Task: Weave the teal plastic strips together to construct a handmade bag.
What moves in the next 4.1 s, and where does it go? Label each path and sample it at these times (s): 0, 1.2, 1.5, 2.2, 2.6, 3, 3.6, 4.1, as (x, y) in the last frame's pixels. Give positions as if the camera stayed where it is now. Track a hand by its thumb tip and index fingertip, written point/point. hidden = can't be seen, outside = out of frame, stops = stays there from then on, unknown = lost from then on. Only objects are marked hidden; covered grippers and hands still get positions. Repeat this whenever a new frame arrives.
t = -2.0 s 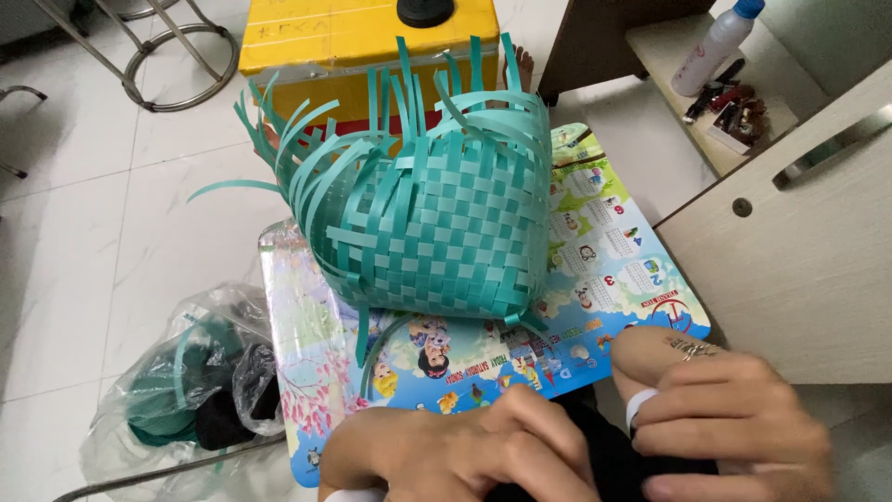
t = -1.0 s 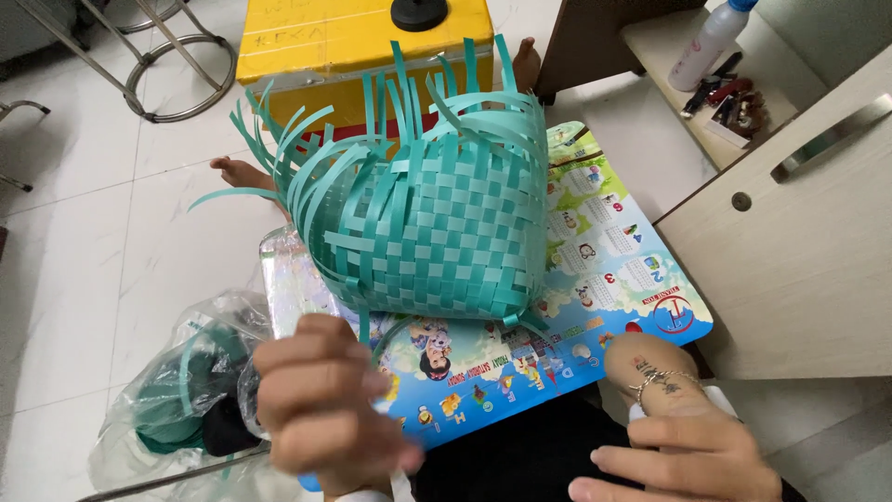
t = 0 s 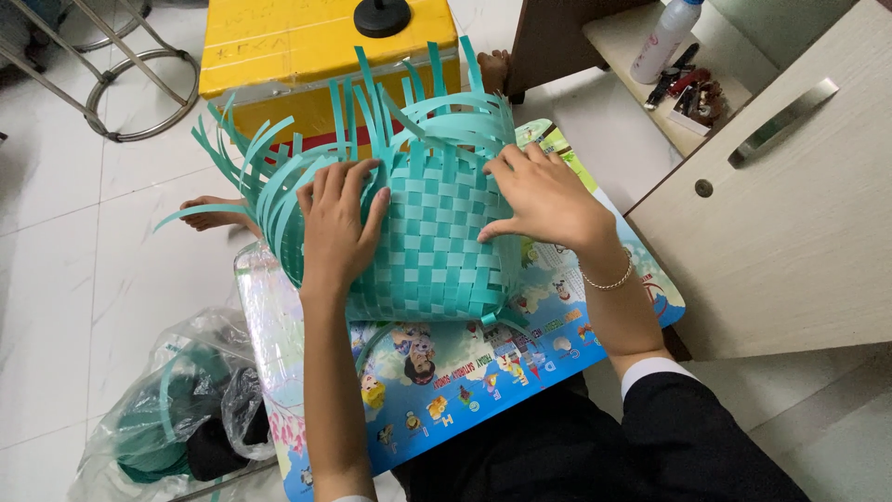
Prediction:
teal woven plastic bag: (400, 222) (399, 223) (401, 223) (403, 226) (403, 227) (406, 226) (415, 235) (425, 244)
left hand: (387, 190)/(377, 166) (389, 191)/(374, 162) (394, 194)/(385, 164) (396, 198)/(390, 182) (411, 199)/(397, 174) (416, 206)/(405, 196) (457, 226)/(408, 179) (446, 210)/(428, 173)
right hand: (481, 237)/(491, 175) (474, 251)/(483, 196) (465, 246)/(490, 202) (459, 248)/(499, 213) (452, 260)/(494, 220) (449, 263)/(494, 222) (443, 307)/(494, 264) (518, 212)/(498, 201)

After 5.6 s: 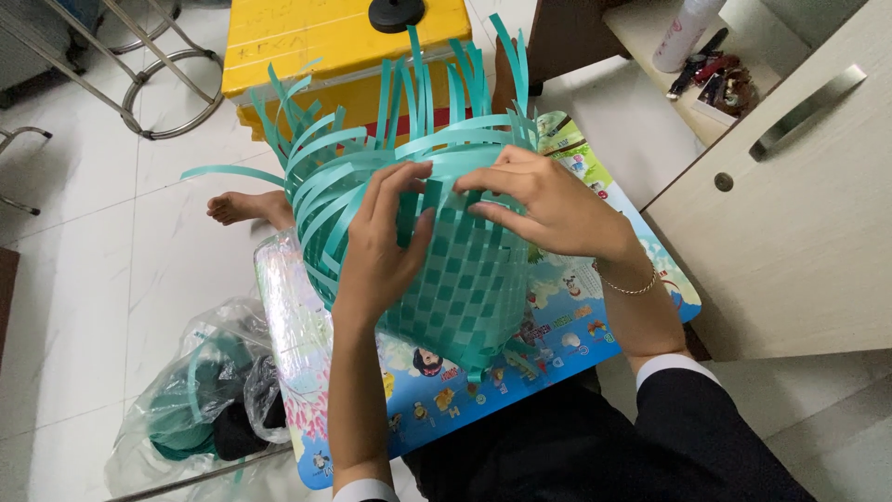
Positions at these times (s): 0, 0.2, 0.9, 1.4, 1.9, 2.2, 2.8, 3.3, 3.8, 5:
left hand: (426, 212)/(427, 162) (429, 212)/(435, 161) (426, 212)/(435, 167) (430, 213)/(422, 165) (428, 217)/(398, 166) (430, 217)/(403, 170) (411, 209)/(402, 154) (413, 213)/(409, 159) (413, 213)/(407, 157) (417, 217)/(408, 164)
right hand: (480, 207)/(462, 197) (457, 204)/(454, 206) (449, 202)/(449, 202) (452, 200)/(452, 199) (453, 201)/(453, 201) (453, 197)/(453, 195) (452, 192)/(448, 191) (451, 196)/(448, 201) (447, 204)/(451, 204) (459, 210)/(453, 209)

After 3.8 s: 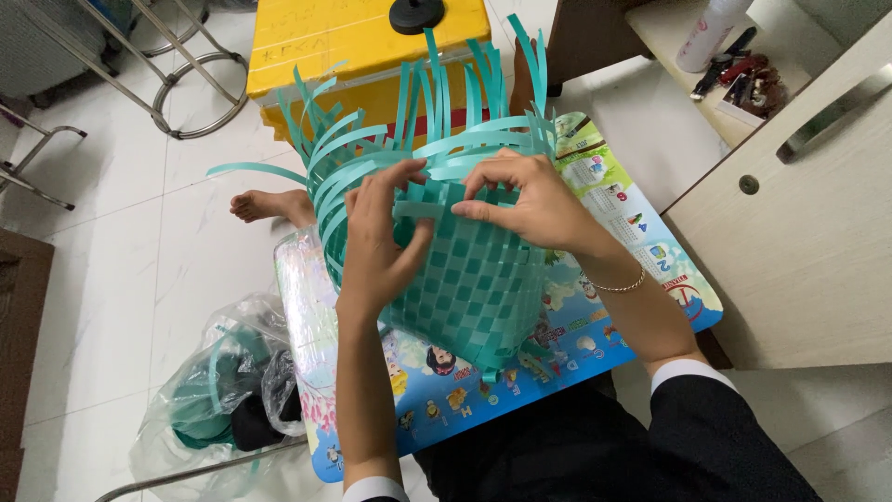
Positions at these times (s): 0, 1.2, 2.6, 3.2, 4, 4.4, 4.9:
left hand: (426, 214)/(422, 159) (431, 218)/(423, 166) (432, 219)/(429, 176) (429, 218)/(431, 178) (432, 219)/(434, 181) (480, 213)/(493, 199) (497, 211)/(501, 206)
right hand: (460, 206)/(464, 205) (472, 211)/(466, 210) (503, 194)/(498, 185) (541, 190)/(556, 176) (504, 196)/(498, 188) (514, 200)/(512, 193) (519, 197)/(517, 191)

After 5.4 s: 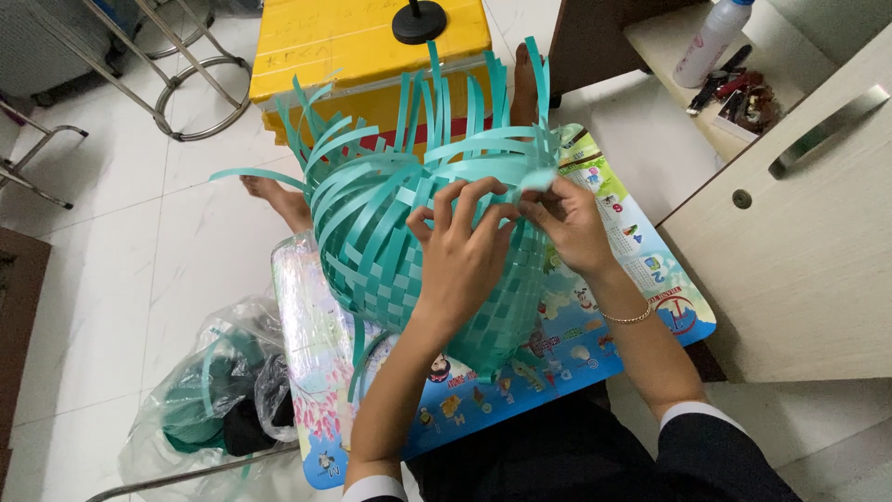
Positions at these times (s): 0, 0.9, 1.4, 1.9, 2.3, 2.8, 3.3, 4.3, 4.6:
left hand: (502, 218)/(509, 216) (466, 208)/(475, 203) (458, 207)/(464, 198) (467, 206)/(472, 195) (468, 208)/(463, 176) (451, 190)/(452, 177) (439, 200)/(440, 198) (422, 212)/(401, 164) (420, 211)/(397, 156)
right hand: (519, 205)/(518, 200) (505, 214)/(498, 196) (489, 209)/(485, 196) (492, 197)/(491, 189) (489, 200)/(492, 190) (490, 203)/(487, 195) (460, 207)/(455, 172) (448, 190)/(446, 182) (448, 186)/(443, 181)

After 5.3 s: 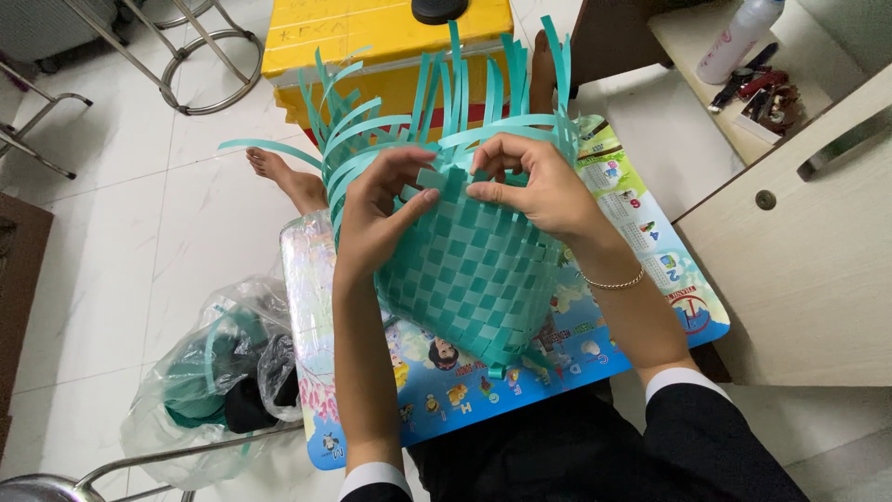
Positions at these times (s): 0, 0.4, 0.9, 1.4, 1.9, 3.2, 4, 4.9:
left hand: (436, 193)/(428, 151) (443, 199)/(441, 160) (434, 183)/(439, 159) (407, 167)/(417, 153) (425, 195)/(428, 172) (433, 163)/(435, 161) (434, 160)/(430, 168) (432, 168)/(435, 164)
right hand: (465, 191)/(469, 174) (463, 202)/(475, 178) (471, 190)/(465, 185) (472, 201)/(469, 182) (467, 178)/(461, 178) (481, 273)/(527, 216) (477, 273)/(527, 212) (480, 276)/(547, 201)

